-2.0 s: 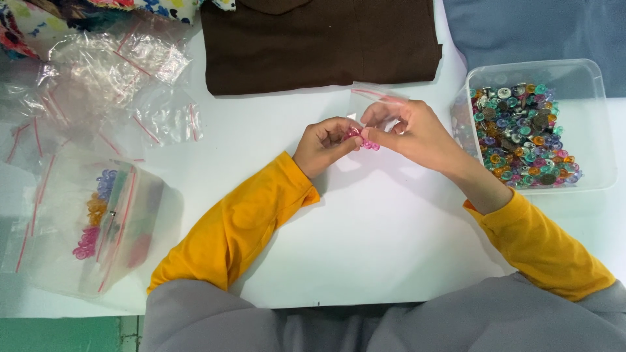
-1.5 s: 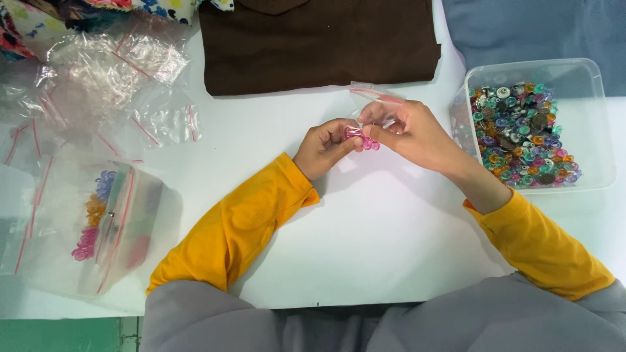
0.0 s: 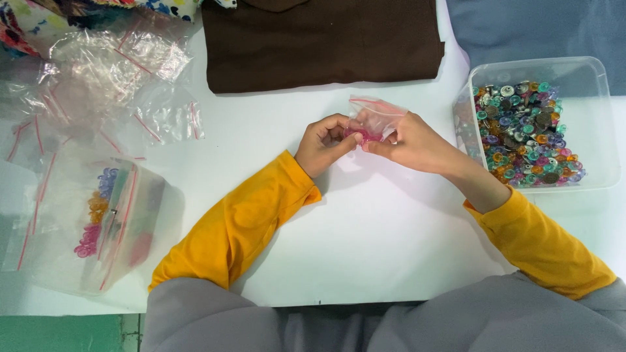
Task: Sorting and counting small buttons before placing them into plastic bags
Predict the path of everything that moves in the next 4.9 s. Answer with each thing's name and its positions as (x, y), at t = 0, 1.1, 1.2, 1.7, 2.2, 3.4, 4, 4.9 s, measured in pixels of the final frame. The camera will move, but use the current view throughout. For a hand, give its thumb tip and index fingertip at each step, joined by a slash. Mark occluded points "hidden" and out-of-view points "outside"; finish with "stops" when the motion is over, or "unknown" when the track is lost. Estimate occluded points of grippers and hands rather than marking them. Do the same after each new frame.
small zip bag of pink buttons: (372, 121) (359, 115) (357, 111) (355, 120) (357, 123) (363, 124) (362, 121) (363, 113)
left hand: (361, 137)/(361, 129) (356, 135)/(356, 130) (352, 130)/(353, 128) (366, 146)/(362, 134) (369, 155)/(365, 137) (359, 135)/(361, 128) stops
right hand: (360, 144)/(351, 128) (363, 145)/(359, 130) (359, 139)/(355, 126) (365, 132)/(359, 125) (370, 132)/(364, 124) (374, 138)/(360, 112) (367, 145)/(357, 113) (363, 144)/(369, 128)

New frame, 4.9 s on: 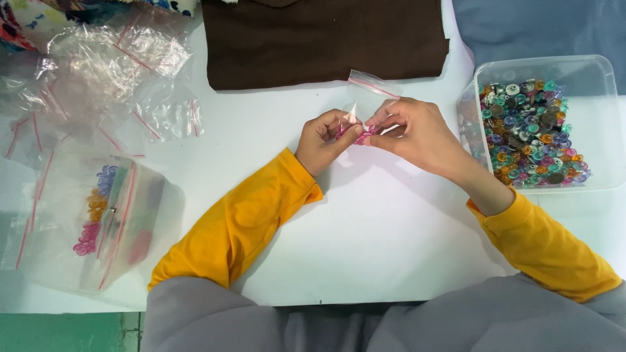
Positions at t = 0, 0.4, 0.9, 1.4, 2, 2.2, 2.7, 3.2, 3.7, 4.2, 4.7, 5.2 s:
small zip bag of pink buttons: (365, 110) (360, 108) (362, 110) (363, 110) (372, 106) (373, 108) (364, 129) (362, 136) (358, 137) (353, 139) stops
left hand: (360, 129)/(359, 125) (362, 132)/(358, 120) (369, 138)/(364, 124) (364, 137)/(359, 125) (352, 117)/(359, 112) (333, 107)/(359, 105) (360, 128)/(368, 116) (349, 118)/(352, 113) (341, 114)/(341, 116) (342, 116)/(342, 118) (349, 118)/(347, 117) (358, 124)/(354, 124)
right hand: (364, 142)/(371, 126) (366, 133)/(365, 117) (369, 125)/(369, 115) (371, 126)/(371, 115) (380, 119)/(377, 108) (383, 121)/(381, 112) (379, 123)/(375, 116) (387, 120)/(383, 117) (385, 116)/(383, 115) (377, 119)/(376, 120) (376, 120)/(375, 120) (368, 125)/(368, 123)

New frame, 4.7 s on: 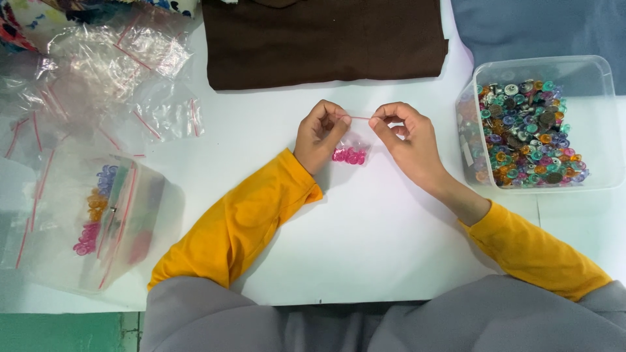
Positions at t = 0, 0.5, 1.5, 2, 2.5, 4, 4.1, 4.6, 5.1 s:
small zip bag of pink buttons: (352, 142) (353, 144) (360, 141) (362, 139) (356, 139) outside (10, 284) (38, 266) (42, 261)
left hand: (348, 118)/(345, 118) (356, 125)/(352, 124) (348, 116)/(349, 118) (352, 118)/(349, 119) (352, 118)/(351, 118) outside (0, 291)/outside (33, 275)/(19, 263) (20, 270)/outside
right hand: (374, 121)/(374, 120) (366, 126)/(366, 124) (375, 119)/(375, 118) (382, 114)/(381, 113) (364, 120)/(364, 112) outside (0, 258)/outside (47, 244)/(25, 240) (92, 245)/(78, 240)

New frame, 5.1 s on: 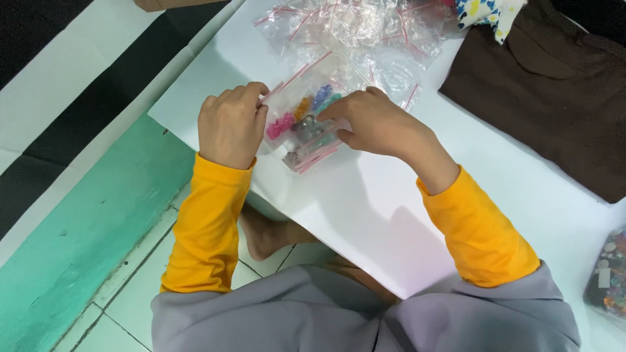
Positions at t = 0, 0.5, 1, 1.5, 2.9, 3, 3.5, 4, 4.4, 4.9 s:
small zip bag of pink buttons: (279, 115) (278, 121) (298, 125) (314, 117) (314, 113) (314, 114) (312, 107) (331, 91) stops
small zip bag of dark metallic buttons: (308, 125) (305, 131) (313, 93) (316, 83) hidden hidden hidden hidden hidden hidden
left hand: (259, 110)/(263, 93) (265, 123)/(270, 110) (297, 128)/(291, 120) (306, 109)/(310, 105) (317, 129)/(311, 112) (312, 128)/(306, 105) (295, 103)/(295, 97) (325, 82)/(316, 83) (320, 77)/(315, 80) (317, 84)/(316, 75)
right hand: (341, 133)/(324, 121) (325, 129)/(315, 125) (332, 72)/(323, 69) (337, 61)/(324, 61) (318, 101)/(307, 102) (321, 102)/(311, 105) (329, 100)/(312, 89) (348, 76)/(336, 71) (378, 114)/(353, 107) (365, 111)/(354, 110)

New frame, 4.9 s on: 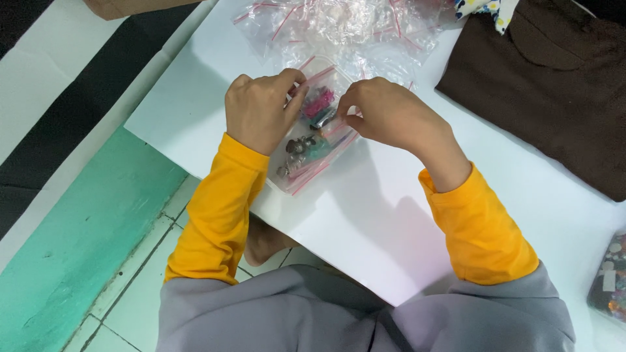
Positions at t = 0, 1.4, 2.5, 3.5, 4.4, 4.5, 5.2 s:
small zip bag of pink buttons: (318, 96) (317, 97) (324, 100) (324, 110) hidden hidden (340, 119)
left hand: (300, 90)/(299, 81) (298, 88)/(296, 80) (307, 93)/(306, 86) (312, 100)/(310, 91) (345, 118)/(328, 94) (372, 154)/(365, 130) (464, 207)/(465, 185)
right hand: (353, 119)/(342, 117) (354, 125)/(332, 113) (355, 126)/(342, 122) (347, 129)/(339, 124) (353, 142)/(351, 116) (371, 150)/(370, 120) (486, 224)/(490, 191)

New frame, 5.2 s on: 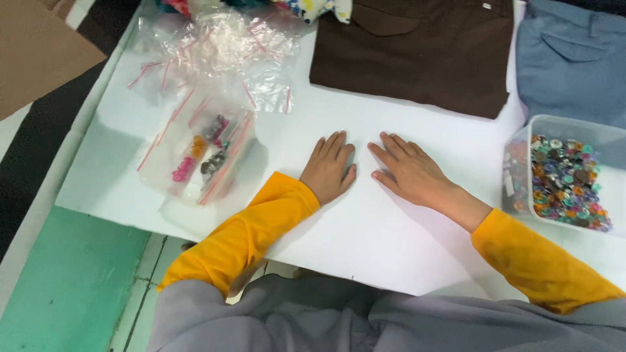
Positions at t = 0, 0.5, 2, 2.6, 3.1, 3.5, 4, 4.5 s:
left hand: (355, 167)/(352, 149) (449, 182)/(466, 157) (565, 157)/(572, 150) (530, 182)/(552, 152) (549, 159)/(555, 154) (551, 170)/(555, 162) (554, 170)/(578, 149) (590, 138)/(606, 121)
right hand: (373, 172)/(372, 146) (464, 192)/(471, 170) (603, 174)/(601, 164) (545, 190)/(568, 155) (600, 170)/(602, 161) (565, 189)/(569, 177) (581, 174)/(579, 166) (601, 141)/(605, 128)

